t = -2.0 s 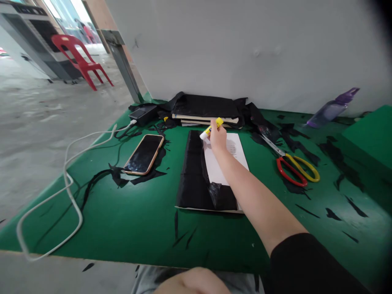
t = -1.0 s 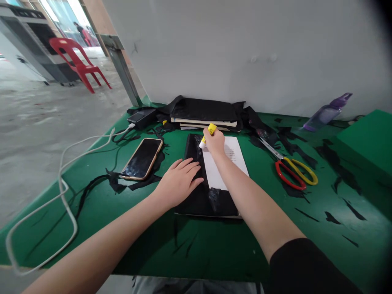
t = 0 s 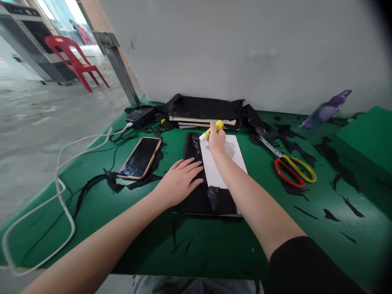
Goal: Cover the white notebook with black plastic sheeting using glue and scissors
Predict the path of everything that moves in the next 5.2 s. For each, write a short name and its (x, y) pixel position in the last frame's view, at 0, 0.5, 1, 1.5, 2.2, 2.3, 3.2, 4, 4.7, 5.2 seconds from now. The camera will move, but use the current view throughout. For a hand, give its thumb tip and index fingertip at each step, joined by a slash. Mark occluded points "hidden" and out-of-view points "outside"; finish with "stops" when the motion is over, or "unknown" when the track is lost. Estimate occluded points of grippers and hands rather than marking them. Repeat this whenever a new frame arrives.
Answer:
yellow glue stick: (211, 130) (201, 135) (207, 134) (197, 140) (198, 141) (197, 140) (198, 137) (201, 135) (213, 130) (223, 118)
right hand: (210, 124)/(208, 131) (198, 131)/(200, 137) (204, 127)/(204, 137) (193, 135)/(197, 143) (193, 137)/(198, 144) (192, 136)/(197, 144) (195, 130)/(198, 139) (197, 128)/(200, 136) (219, 119)/(212, 129) (222, 119)/(222, 115)

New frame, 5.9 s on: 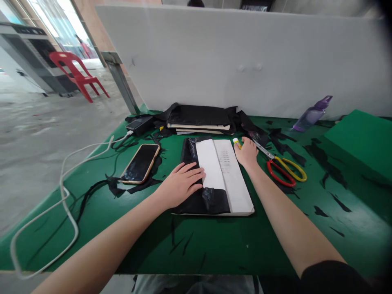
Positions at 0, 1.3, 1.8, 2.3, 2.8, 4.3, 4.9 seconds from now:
left hand: (202, 185)/(207, 176) (194, 155)/(191, 146) (200, 154)/(195, 145) (204, 152)/(198, 144) (206, 152)/(202, 144) (198, 140)/(200, 140) (200, 142)/(200, 141)
right hand: (237, 144)/(241, 138) (208, 159)/(204, 151) stops

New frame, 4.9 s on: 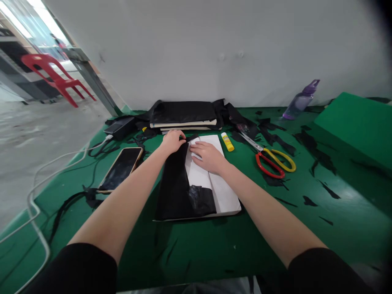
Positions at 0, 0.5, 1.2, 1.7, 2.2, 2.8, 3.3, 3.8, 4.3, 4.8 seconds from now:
left hand: (185, 140)/(185, 139) (185, 139)/(186, 139) (184, 138)/(184, 137) (185, 137)/(185, 138) (174, 138)/(175, 137) (173, 138)/(175, 133) (175, 142)/(177, 146) (183, 141)/(189, 137) (183, 141)/(190, 141) (169, 149)/(172, 145)

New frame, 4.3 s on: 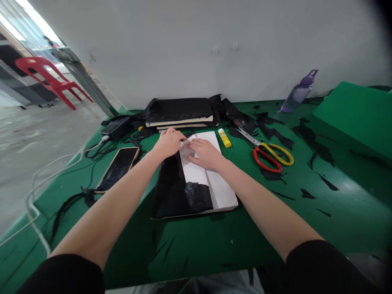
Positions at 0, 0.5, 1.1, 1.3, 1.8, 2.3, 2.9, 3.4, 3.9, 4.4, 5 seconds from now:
left hand: (179, 139)/(186, 139) (165, 148)/(168, 143) (169, 150)/(168, 148) (169, 150)/(168, 147) (179, 151)/(175, 143) (181, 150)/(180, 140) (178, 148)/(176, 139) (183, 149)/(181, 139) (184, 149)/(182, 140) (184, 150)/(183, 139) (181, 145)/(182, 142)
right hand: (189, 157)/(187, 148) (191, 147)/(187, 151) (184, 143)/(182, 142) (183, 143)/(180, 136) (181, 143)/(179, 142) (185, 141)/(180, 140) (184, 143)/(178, 141) (187, 141)/(180, 138) (190, 141)/(182, 133) (186, 142)/(181, 142) (206, 134)/(206, 131)

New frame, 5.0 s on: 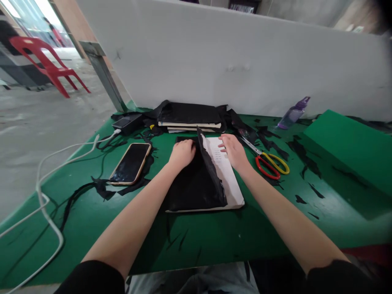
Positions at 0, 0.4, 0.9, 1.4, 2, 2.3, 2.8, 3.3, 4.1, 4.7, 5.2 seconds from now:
left hand: (195, 146)/(195, 143) (229, 171)/(228, 157) (238, 189)/(236, 169) (245, 199)/(242, 178) (263, 245)/(259, 211) (251, 234)/(255, 212) (211, 200)/(210, 180) (212, 203)/(211, 182) (204, 165)/(208, 162) (201, 147)/(201, 151) (198, 147)/(199, 145)
right hand: (223, 139)/(221, 136) (227, 145)/(227, 146) (228, 153)/(227, 147) (210, 144)/(209, 135) (211, 144)/(216, 135) (227, 145)/(223, 136) (231, 169)/(235, 168) (233, 172)/(236, 178) (231, 170)/(220, 156) (204, 140)/(200, 136) (190, 132)/(191, 130)

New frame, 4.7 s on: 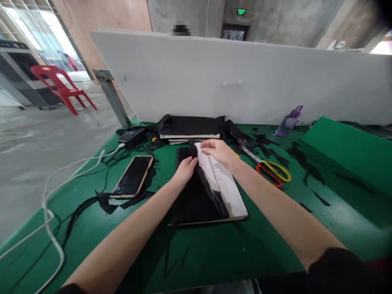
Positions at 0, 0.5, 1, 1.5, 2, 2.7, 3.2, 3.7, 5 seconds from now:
left hand: (201, 158)/(201, 162) (198, 158)/(199, 156) (190, 154)/(188, 146) (191, 156)/(191, 147) (191, 157)/(190, 148) (192, 157)/(189, 147) (194, 158)/(194, 153) (195, 159)/(194, 152) (190, 149)/(199, 151)
right hand: (204, 151)/(199, 148) (190, 144)/(191, 142) (187, 139)/(189, 138) (195, 148)/(192, 145) (195, 146)/(192, 143) (190, 146)/(188, 141) (181, 142)/(181, 139) (180, 133)/(186, 136) (191, 134)/(191, 137)

